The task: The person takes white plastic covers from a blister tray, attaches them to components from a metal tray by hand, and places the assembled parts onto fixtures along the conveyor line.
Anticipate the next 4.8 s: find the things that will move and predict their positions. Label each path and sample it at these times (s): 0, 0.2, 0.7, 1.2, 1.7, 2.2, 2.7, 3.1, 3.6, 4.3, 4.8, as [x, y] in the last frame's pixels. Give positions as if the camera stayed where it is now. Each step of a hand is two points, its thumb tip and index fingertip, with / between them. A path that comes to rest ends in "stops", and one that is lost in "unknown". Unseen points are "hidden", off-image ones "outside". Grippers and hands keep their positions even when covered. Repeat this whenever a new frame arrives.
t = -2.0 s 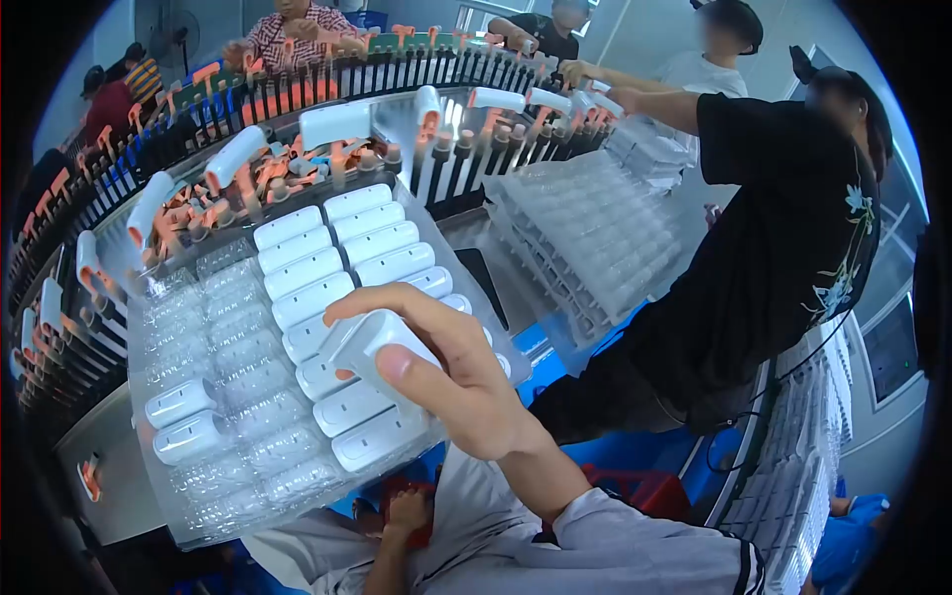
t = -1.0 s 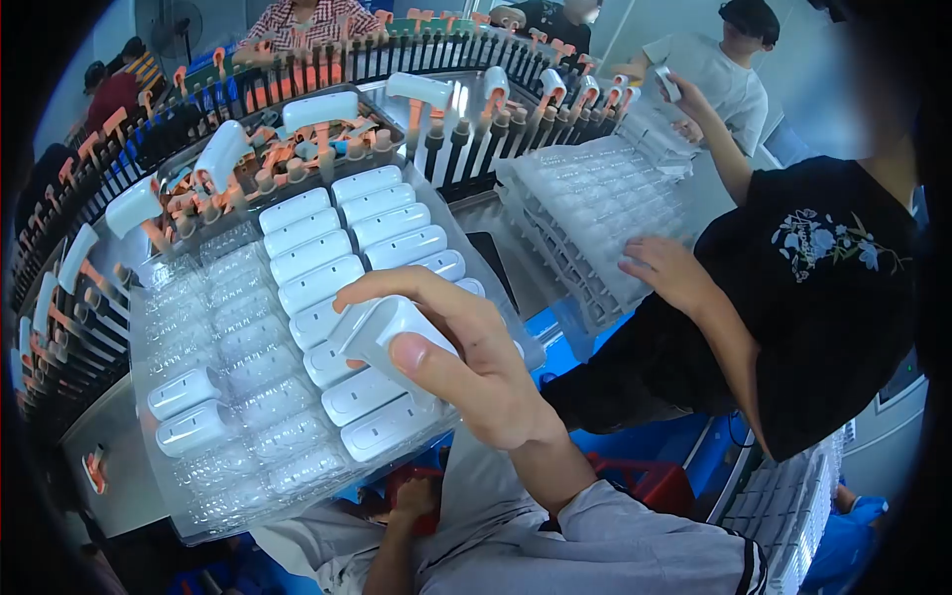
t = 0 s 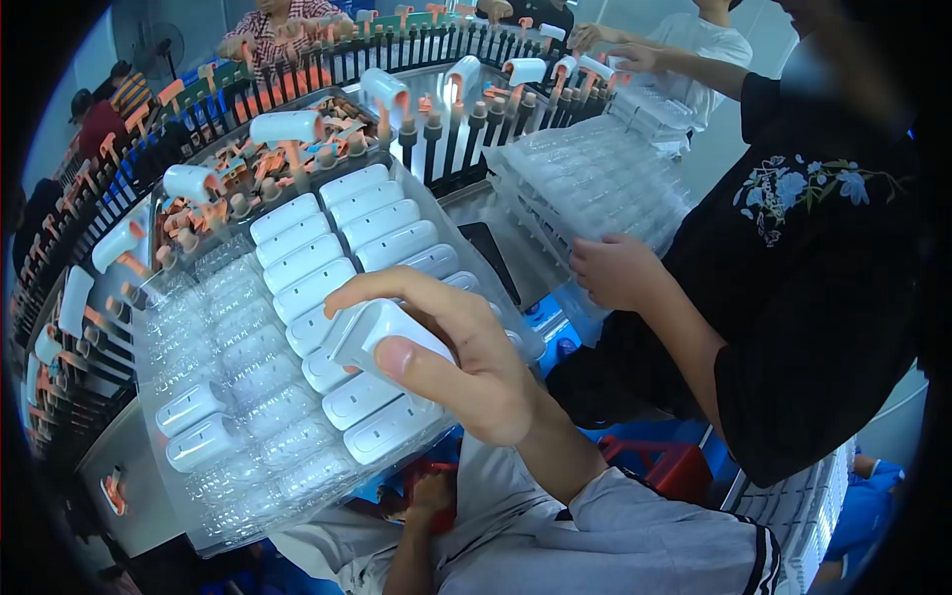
white plastic cover: [384, 341] [383, 343] [373, 361] [387, 345] [550, 126] [451, 88] [388, 73] [300, 101] [264, 147] [213, 235] [211, 238]
right hand: [376, 357]/[347, 312] [373, 360]/[345, 315] [357, 382]/[334, 330] [380, 356]/[347, 317] [597, 92]/[544, 86] [513, 66]/[518, 84] [373, 82]/[401, 66] [267, 114]/[328, 85] [203, 245]/[176, 240] [224, 247]/[205, 233] [226, 248]/[204, 232]

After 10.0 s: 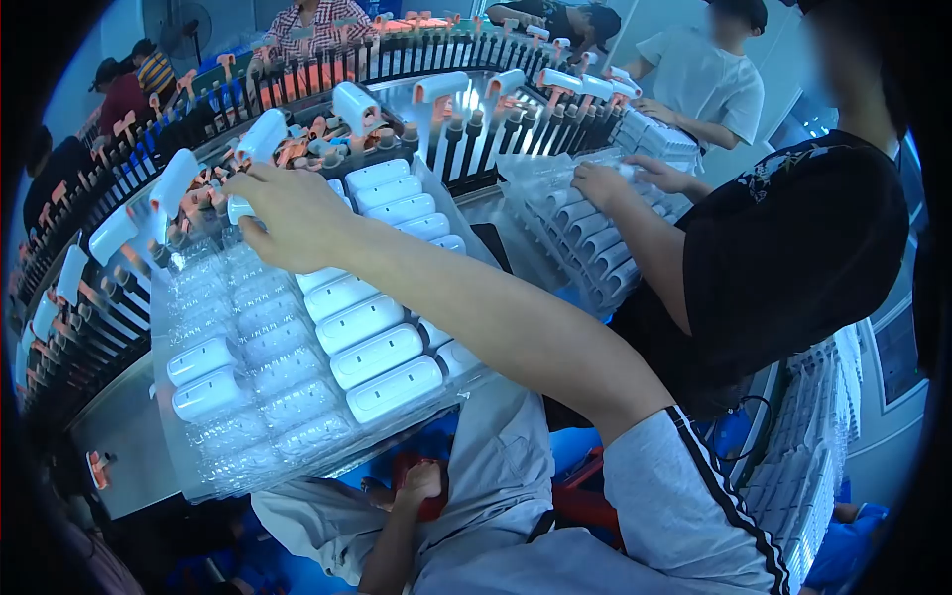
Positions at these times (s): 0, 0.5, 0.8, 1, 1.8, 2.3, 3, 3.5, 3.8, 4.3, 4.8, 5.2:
white plastic cover: [241, 210] [243, 193] [220, 140] [280, 59] [176, 99] [157, 114] hidden hidden hidden hidden hidden hidden
white plastic cover: [399, 211] [399, 211] [399, 211] [399, 211] hidden hidden hidden [365, 213] [368, 213] [367, 219] stops
left hand: [433, 480]/[435, 476] [433, 478]/[434, 473] [435, 477]/[436, 474] [436, 475]/[438, 471] [438, 464]/[433, 455] [439, 467]/[435, 458] [441, 472]/[440, 467] [436, 477]/[437, 476] stops
right hand: [250, 226]/[232, 195] [243, 213]/[233, 162] [216, 168]/[208, 102] [259, 70]/[291, 14] [167, 119]/[183, 97] [145, 135]/[165, 105] [303, 279]/[270, 235] [349, 238]/[335, 189] [348, 239]/[337, 196] [348, 245]/[341, 199] stops

